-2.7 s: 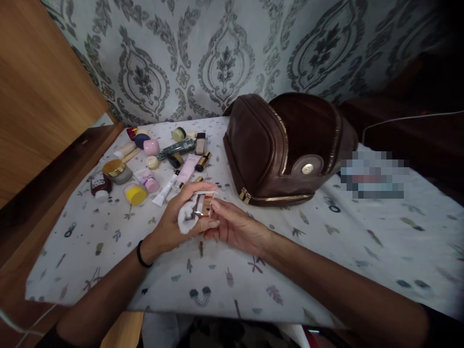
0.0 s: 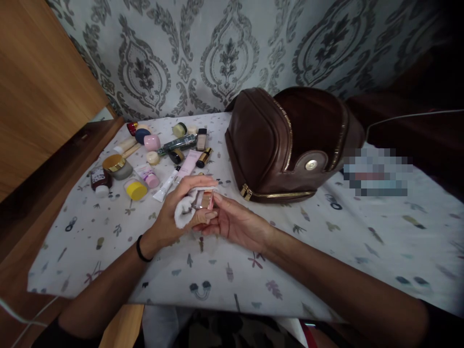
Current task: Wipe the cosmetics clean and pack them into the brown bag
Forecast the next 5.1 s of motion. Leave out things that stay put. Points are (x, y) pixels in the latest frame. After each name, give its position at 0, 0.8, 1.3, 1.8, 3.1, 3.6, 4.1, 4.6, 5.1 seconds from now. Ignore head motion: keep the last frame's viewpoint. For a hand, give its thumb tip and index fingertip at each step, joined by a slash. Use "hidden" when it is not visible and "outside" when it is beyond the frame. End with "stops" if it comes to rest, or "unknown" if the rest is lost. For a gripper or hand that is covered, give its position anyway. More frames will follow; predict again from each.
pink-lidded cosmetic jar: (204, 201) (206, 201) (211, 204) (215, 204) (218, 199) (218, 199) (218, 199) (218, 195) (210, 202)
white cleaning wipe: (183, 211) (187, 211) (197, 218) (194, 224) (209, 198) (194, 209) (202, 215) (196, 213) (182, 201)
left hand: (216, 214)/(212, 183) (217, 215)/(215, 184) (223, 225)/(224, 185) (225, 244)/(229, 197) (215, 217)/(219, 181) (212, 204)/(219, 193) (222, 219)/(227, 183) (219, 212)/(215, 191) (202, 191)/(206, 180)
right hand: (211, 192)/(196, 203) (213, 192)/(199, 201) (217, 192)/(206, 197) (225, 177)/(204, 189) (215, 206)/(205, 188) (220, 191)/(210, 190) (219, 192)/(209, 194) (225, 179)/(212, 190) (222, 193)/(206, 191)

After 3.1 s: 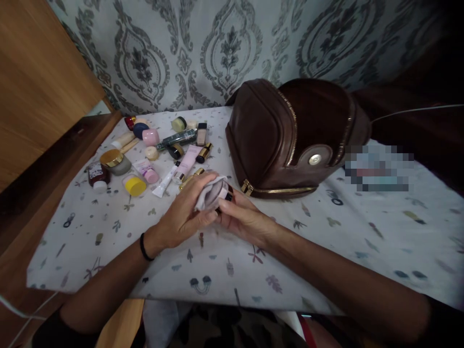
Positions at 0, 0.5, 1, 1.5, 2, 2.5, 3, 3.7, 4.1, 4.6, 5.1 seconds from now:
white cleaning wipe: (210, 193) (195, 204) (203, 211) (196, 208) (182, 196) (199, 203) (201, 197) (190, 204) (206, 215) (199, 209) (198, 211)
left hand: (217, 213)/(221, 176) (213, 199)/(220, 188) (223, 214)/(229, 178) (220, 207)/(216, 186) (203, 186)/(207, 175) (226, 230)/(217, 168) (219, 211)/(217, 171) (211, 196)/(211, 197) (226, 221)/(234, 186) (217, 207)/(224, 186) (221, 208)/(223, 182)
right hand: (217, 201)/(206, 183) (221, 186)/(211, 185) (220, 187)/(210, 189) (227, 174)/(213, 186) (224, 188)/(207, 187) (216, 202)/(202, 195) (211, 197)/(206, 183) (212, 197)/(208, 187) (211, 199)/(204, 185) (211, 197)/(203, 193) (218, 193)/(210, 189)

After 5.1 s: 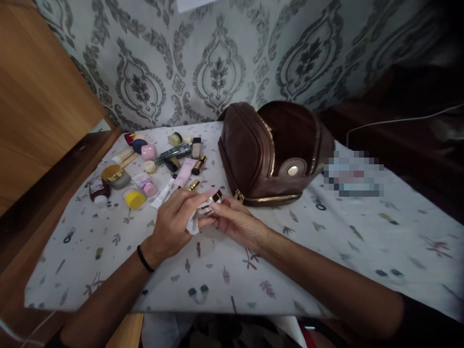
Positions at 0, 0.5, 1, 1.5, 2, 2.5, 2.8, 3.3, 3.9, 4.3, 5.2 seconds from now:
pink-lidded cosmetic jar: (212, 201) (257, 163) (280, 127) hidden hidden hidden hidden hidden hidden hidden (274, 144)
white cleaning wipe: (194, 221) (192, 222) (197, 227) (198, 229) (198, 229) (201, 233) (202, 234) (202, 235) (202, 231) (198, 213) (113, 174)
left hand: (214, 218)/(214, 194) (209, 218)/(205, 200) (210, 217)/(209, 206) (211, 221)/(212, 209) (210, 221)/(213, 209) (216, 225)/(217, 213) (216, 225)/(217, 214) (217, 226)/(216, 215) (216, 223)/(213, 216) (205, 209)/(203, 206) (120, 168)/(108, 162)
right hand: (210, 204)/(204, 200) (254, 189)/(249, 148) (281, 142)/(269, 120) (286, 145)/(276, 132) (286, 139)/(280, 136) (277, 135)/(274, 138) (278, 138)/(278, 141) (276, 138)/(276, 145) (285, 135)/(284, 140) (240, 165)/(261, 191) (193, 215)/(213, 221)

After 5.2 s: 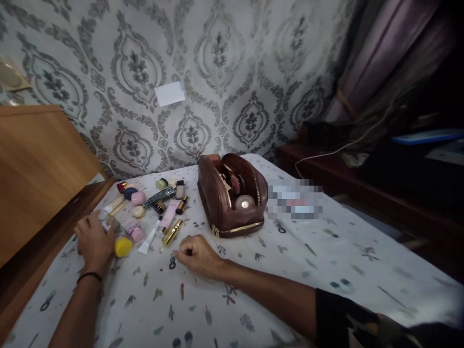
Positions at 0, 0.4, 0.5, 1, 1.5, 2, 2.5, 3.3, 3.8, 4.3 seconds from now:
white cleaning wipe: (104, 222) (108, 218) (107, 219) (95, 224) (181, 252) (170, 251) (167, 255) (174, 241) (179, 241) (176, 237)
frosted jar with gold lid: (111, 224) (115, 224) (115, 223) (117, 217) (187, 244) (181, 262) (178, 257) (185, 228) (190, 238) (186, 249)
left hand: (112, 215)/(101, 211) (122, 213)/(113, 214) unknown
right hand: (175, 253)/(193, 257) (174, 257)/(193, 260) (174, 257)/(193, 261) (169, 260)/(175, 247) (175, 261)/(174, 232) (171, 277)/(170, 244) (170, 276)/(173, 246) (177, 248)/(179, 222) (175, 256)/(176, 232) (179, 258)/(174, 236)

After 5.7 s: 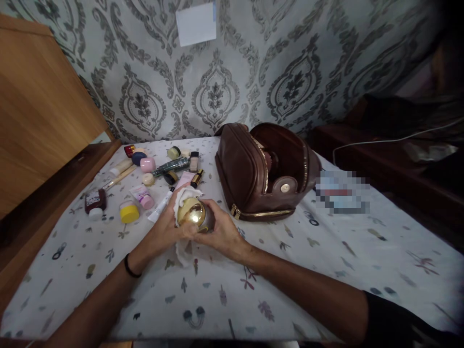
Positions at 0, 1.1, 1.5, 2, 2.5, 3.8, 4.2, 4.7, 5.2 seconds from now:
white cleaning wipe: (182, 210) (200, 204) (200, 205) (182, 221) (183, 220) (183, 223) (192, 221) (192, 224) (183, 221)
frosted jar with gold lid: (195, 216) (207, 207) (207, 208) (201, 212) (198, 212) (199, 230) (203, 234) (205, 235) (200, 239)
left hand: (198, 220)/(192, 189) (203, 221)/(196, 186) (197, 216)/(194, 185) (201, 228)/(194, 194) (194, 217)/(193, 197) (195, 216)/(192, 221) (210, 244)/(208, 215) (204, 233)/(204, 210) (195, 209)/(197, 197)
right hand: (186, 236)/(194, 204) (208, 197)/(201, 197) (207, 198)/(200, 201) (204, 207)/(195, 213) (203, 210)/(192, 217) (200, 208)/(190, 224) (202, 209)/(192, 223) (202, 210)/(191, 226) (203, 215)/(186, 225)

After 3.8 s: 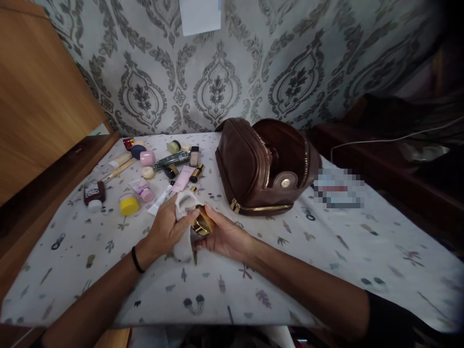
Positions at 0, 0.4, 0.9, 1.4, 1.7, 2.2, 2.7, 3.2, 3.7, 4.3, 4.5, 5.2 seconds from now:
white cleaning wipe: (184, 215) (193, 213) (193, 216) (184, 213) (194, 208) (199, 212) (188, 208) (200, 214) (186, 210) (191, 210) (193, 212) (186, 211)
frosted jar with gold lid: (200, 222) (204, 226) (207, 227) (202, 230) (206, 224) (205, 220) (201, 231) (206, 224) (201, 233) (202, 234) (202, 233) (198, 229)
left hand: (196, 208)/(193, 214) (212, 235)/(209, 208) (206, 225)/(205, 203) (197, 201)/(198, 190) (210, 230)/(208, 211) (210, 224)/(203, 196) (205, 219)/(205, 219) (213, 229)/(206, 199) (195, 206)/(205, 214) (206, 238)/(210, 223) (210, 251)/(209, 221) (205, 235)/(206, 209)
right hand: (202, 200)/(191, 217) (203, 202)/(193, 216) (203, 203)/(192, 218) (205, 207)/(187, 217) (209, 199)/(196, 218) (205, 196)/(193, 213) (205, 205)/(191, 221) (204, 197)/(193, 215) (201, 210)/(186, 218) (201, 214)/(190, 218) stops

